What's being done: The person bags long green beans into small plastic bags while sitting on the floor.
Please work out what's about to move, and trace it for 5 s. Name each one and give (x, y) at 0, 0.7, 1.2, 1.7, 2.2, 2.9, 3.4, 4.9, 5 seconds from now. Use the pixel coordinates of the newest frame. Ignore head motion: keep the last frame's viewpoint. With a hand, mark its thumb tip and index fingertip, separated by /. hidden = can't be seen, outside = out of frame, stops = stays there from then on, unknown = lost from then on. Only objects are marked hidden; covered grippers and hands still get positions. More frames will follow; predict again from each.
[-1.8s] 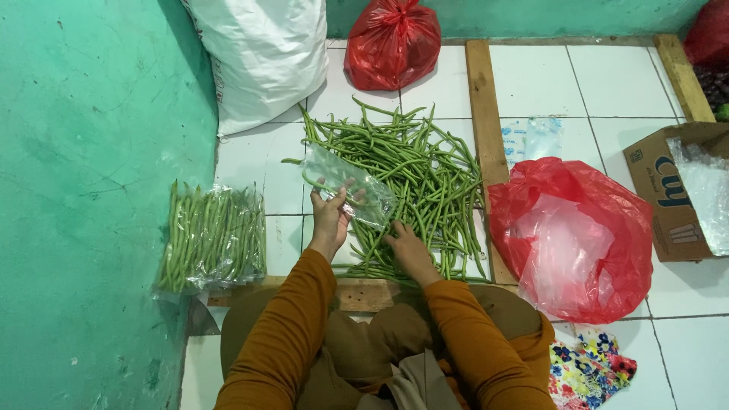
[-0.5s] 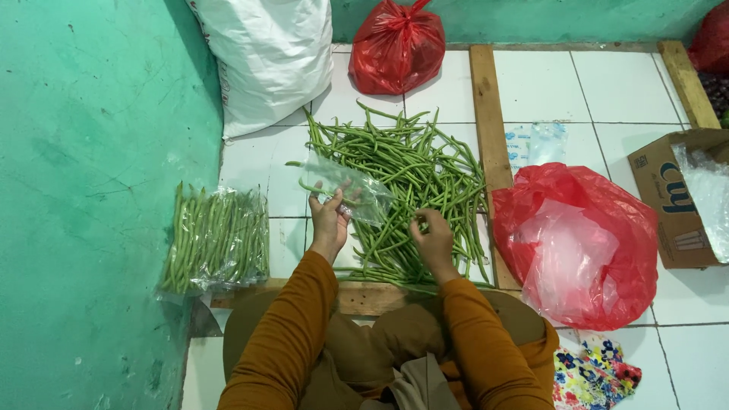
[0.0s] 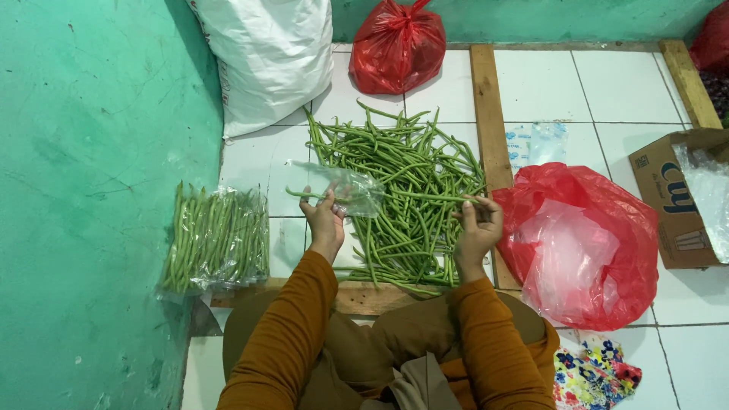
small clear plastic bag of beans: (339, 190) (348, 188) (363, 190) (365, 192) (370, 194) (366, 196) (353, 194) (337, 190) (337, 189)
long green bean: (436, 197) (422, 201) (376, 203) (368, 200) hidden hidden hidden hidden hidden
left hand: (331, 189)/(310, 186) (347, 190)/(330, 186) (376, 198)/(358, 193) (386, 208)/(378, 196) (393, 212)/(382, 198) (358, 193)/(352, 189) (343, 190)/(334, 185) (315, 191)/(315, 182) (316, 191)/(315, 182)
right hand: (469, 201)/(481, 197) (448, 205)/(458, 202) (416, 215)/(420, 213) (411, 218)/(408, 220) (402, 220)/(397, 217) (414, 217)/(414, 219) (418, 211)/(415, 201) (456, 203)/(453, 200) (459, 201)/(455, 199)

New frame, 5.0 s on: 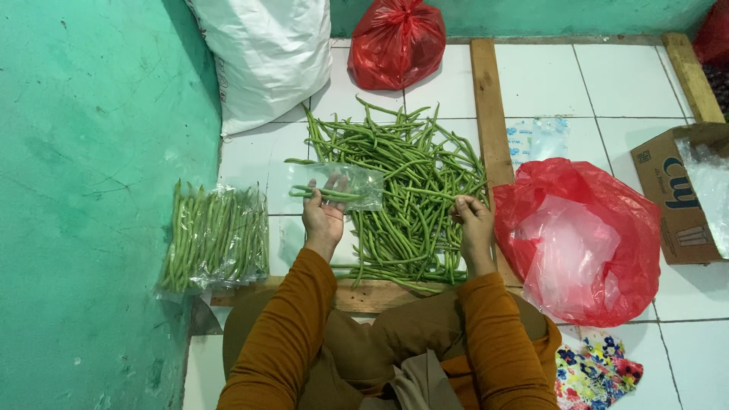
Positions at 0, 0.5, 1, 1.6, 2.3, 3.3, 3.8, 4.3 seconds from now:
small clear plastic bag of beans: (336, 187) (348, 189) (364, 189) (369, 190) (367, 193) (370, 192) (351, 190) (344, 189)
long green bean: (431, 194) (410, 195) (373, 199) hidden hidden hidden hidden hidden
left hand: (314, 188)/(314, 179) (329, 187)/(326, 177) (357, 191)/(347, 186) (368, 195)/(363, 190) (361, 187)/(355, 187) (369, 196)/(361, 189) (354, 189)/(337, 188) (349, 188)/(329, 185)
right hand: (459, 198)/(456, 196) (436, 202)/(436, 199) (406, 220)/(404, 210) (408, 219)/(405, 210) (407, 223)/(401, 208) (404, 218)/(398, 211) (402, 249)/(409, 243) (406, 249)/(413, 243)

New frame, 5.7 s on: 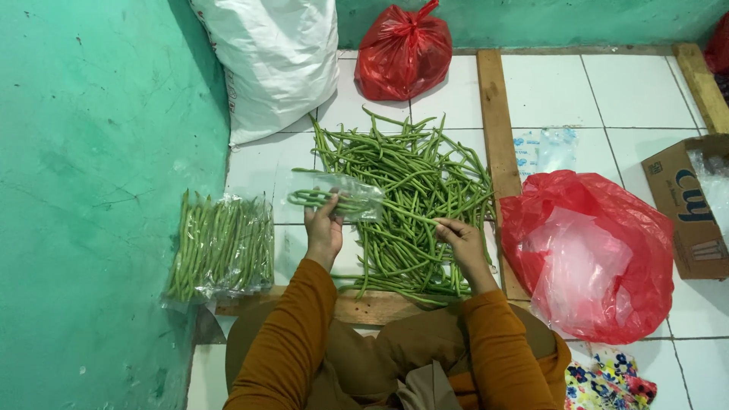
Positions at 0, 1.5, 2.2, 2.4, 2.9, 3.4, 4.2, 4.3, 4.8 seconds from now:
small clear plastic bag of beans: (337, 197) (373, 210) (374, 207) (370, 207) (344, 200) (341, 199) (340, 199) (339, 198) (333, 198)
long green bean: hidden hidden hidden hidden hidden hidden (400, 228) (405, 226) (429, 197)
left hand: (336, 195)/(318, 191) (397, 220)/(393, 211) (391, 219)/(389, 208) (388, 201)/(365, 210) (341, 195)/(342, 187) (333, 197)/(337, 187) (347, 199)/(337, 186) (345, 198)/(335, 184) (329, 195)/(318, 186)
right hand: (437, 226)/(436, 218) (408, 236)/(407, 230) (405, 237)/(399, 236) (408, 234)/(405, 222) (410, 249)/(409, 241) (421, 255)/(424, 246) (428, 247)/(429, 245) (431, 236)/(434, 234) (455, 216)/(456, 213)

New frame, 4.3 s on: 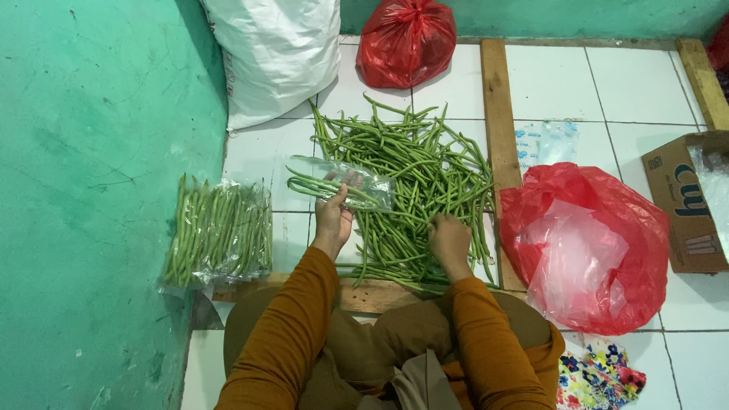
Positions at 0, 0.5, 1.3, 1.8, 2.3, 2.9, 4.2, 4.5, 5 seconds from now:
small clear plastic bag of beans: (339, 184) (333, 185) (337, 185) (363, 188) (363, 186) (367, 190) (398, 222) (408, 224) (396, 210)
long green bean: (404, 215) (430, 186) (410, 195) hidden hidden hidden hidden hidden hidden
left hand: (346, 185)/(335, 171) (329, 182)/(318, 172) (335, 181)/(326, 175) (371, 196)/(365, 190) (372, 192)/(366, 191) (385, 203)/(378, 193) (389, 230)/(397, 196) (396, 230)/(398, 221) (389, 209)/(390, 202)
right hand: (431, 226)/(433, 224) (456, 205)/(457, 202) (438, 209)/(440, 205) (410, 220)/(412, 211) (414, 219)/(416, 213) (407, 223)/(409, 218) (427, 221)/(415, 215) (437, 211)/(435, 202) (411, 223)/(416, 202)

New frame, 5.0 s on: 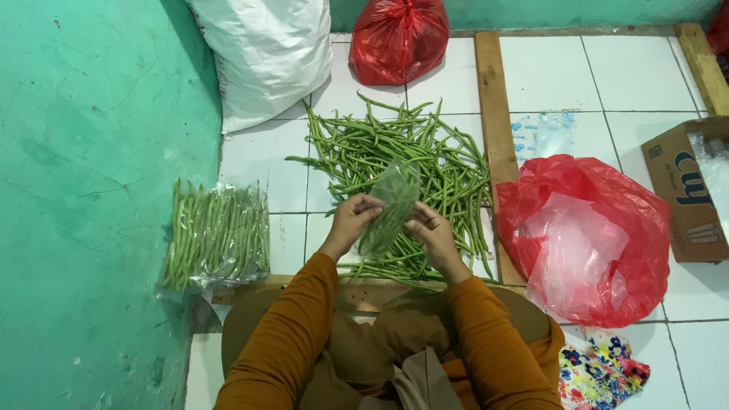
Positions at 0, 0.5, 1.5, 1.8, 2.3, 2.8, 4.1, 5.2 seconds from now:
small clear plastic bag of beans: (390, 208) (393, 211) (393, 218) (396, 239) (413, 199) (366, 195) (337, 183) (335, 184)
left hand: (382, 208)/(383, 200) (395, 222)/(390, 201) (394, 228)/(390, 212) (396, 244)/(397, 233) (363, 194)/(356, 192) (365, 192)/(368, 193) (335, 182)/(323, 179) (329, 186)/(324, 187)
right hand: (405, 221)/(410, 200) (407, 220)/(411, 216) (406, 218)/(414, 224) (412, 222)/(414, 216) (457, 193)/(455, 200) (404, 215)/(393, 203) (410, 242)/(409, 242) (461, 195)/(457, 195)

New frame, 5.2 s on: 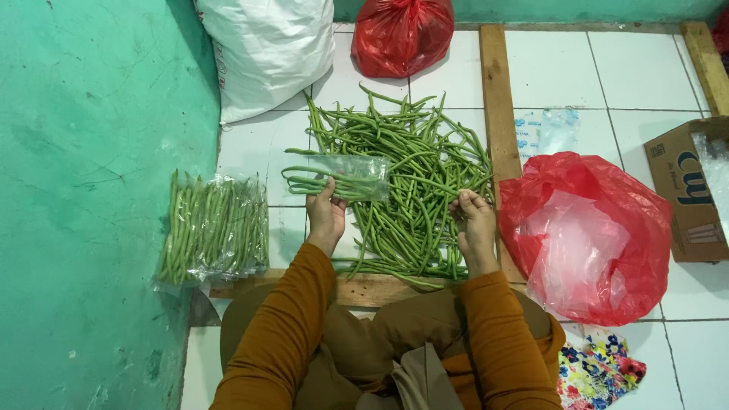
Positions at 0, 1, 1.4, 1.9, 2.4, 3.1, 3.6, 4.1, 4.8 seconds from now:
small clear plastic bag of beans: (337, 178) (363, 181) (365, 186) (364, 187) (335, 180) (339, 179) (327, 178) (332, 178) (339, 179)
long green bean: hidden hidden hidden hidden (350, 260) (346, 260) (405, 198) (452, 178) (429, 188)
left hand: (331, 179)/(325, 180) (366, 186)/(357, 187) (371, 196)/(365, 192) (383, 193)/(379, 194) (335, 178)/(336, 181) (335, 183)/(338, 180) (325, 183)/(320, 182) (323, 175)/(325, 172) (333, 176)/(337, 172)
right hand: (465, 191)/(461, 191) (413, 212)/(416, 205) (408, 213)/(409, 204) (401, 215)/(401, 210) (369, 253)/(365, 244) (361, 267)/(355, 264) (420, 203)/(418, 195) (496, 190)/(494, 181) (473, 190)/(469, 181)

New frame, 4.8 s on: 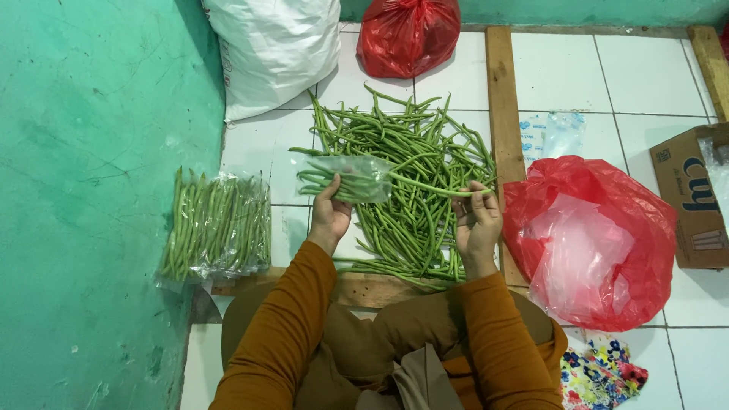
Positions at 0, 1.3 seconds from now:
small clear plastic bag of beans: (344, 179) (365, 186)
left hand: (338, 176)/(342, 172) (380, 195)/(375, 186)
right hand: (479, 192)/(475, 183) (405, 214)/(407, 207)

